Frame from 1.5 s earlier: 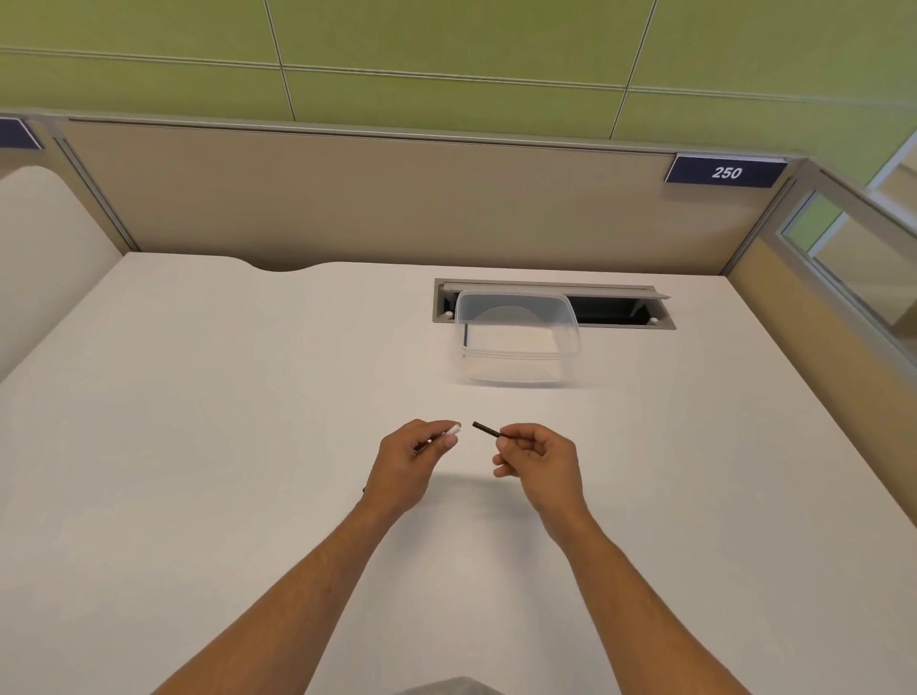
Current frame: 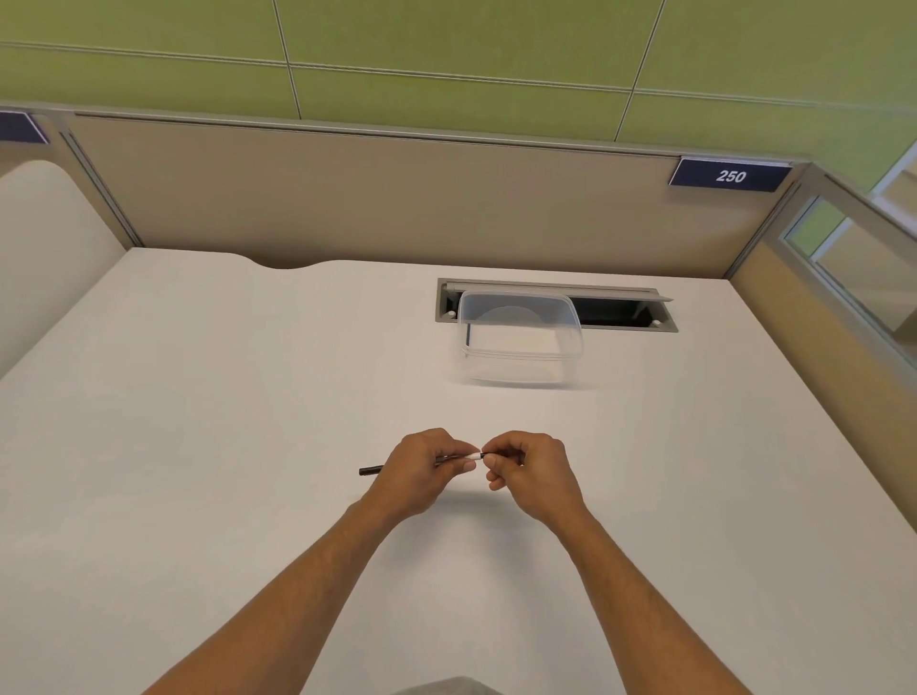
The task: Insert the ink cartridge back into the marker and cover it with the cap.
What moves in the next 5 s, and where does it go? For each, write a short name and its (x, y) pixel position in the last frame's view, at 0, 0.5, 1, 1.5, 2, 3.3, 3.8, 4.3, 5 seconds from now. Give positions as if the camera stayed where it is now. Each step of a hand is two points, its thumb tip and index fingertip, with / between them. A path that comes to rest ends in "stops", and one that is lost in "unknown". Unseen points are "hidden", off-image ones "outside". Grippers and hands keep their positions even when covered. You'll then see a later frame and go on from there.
white marker with black end: (434, 460) (430, 457) (435, 460) (439, 469) (464, 462) (473, 462) (471, 462) (473, 461) (472, 449)
left hand: (474, 460)/(479, 451) (473, 453)/(478, 449) (477, 458)/(479, 456) (482, 476)/(481, 473) (462, 470)/(458, 441) (424, 461)/(435, 463) (421, 460)/(431, 459) (429, 459)/(435, 457) (426, 444)/(437, 441)
right hand: (493, 457)/(484, 458) (491, 455)/(484, 455) (493, 461)/(488, 470) (492, 478)/(486, 491) (516, 474)/(513, 480) (526, 471)/(524, 462) (525, 476)/(522, 468) (528, 470)/(525, 465) (528, 456)/(517, 453)

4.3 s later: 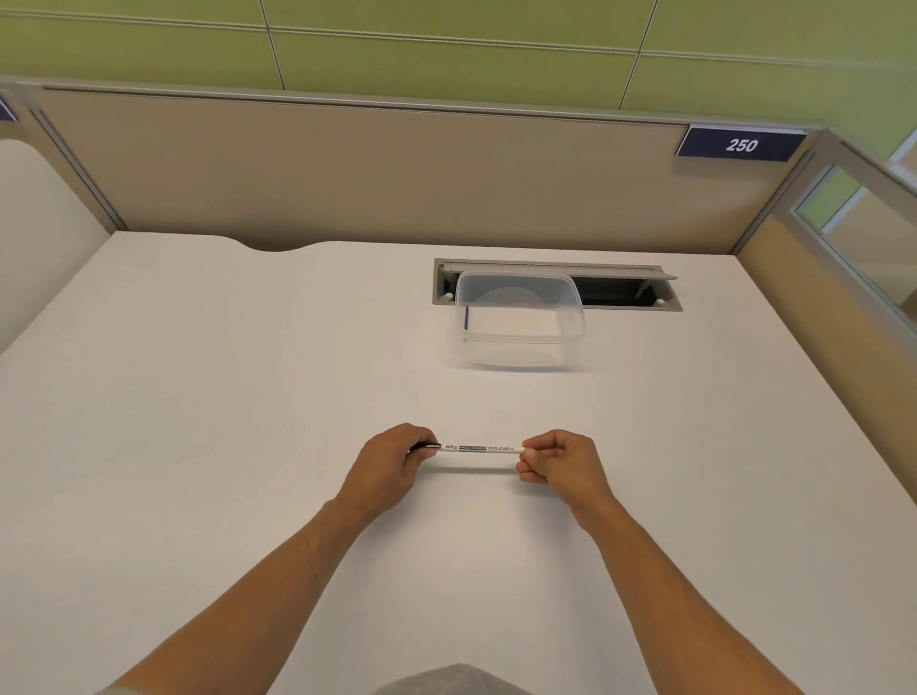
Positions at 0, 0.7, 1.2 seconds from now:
left hand: (428, 448)/(434, 446) (425, 432)/(436, 428) (429, 427)/(434, 422)
right hand: (529, 457)/(526, 452) (529, 442)/(518, 439) (525, 435)/(520, 434)

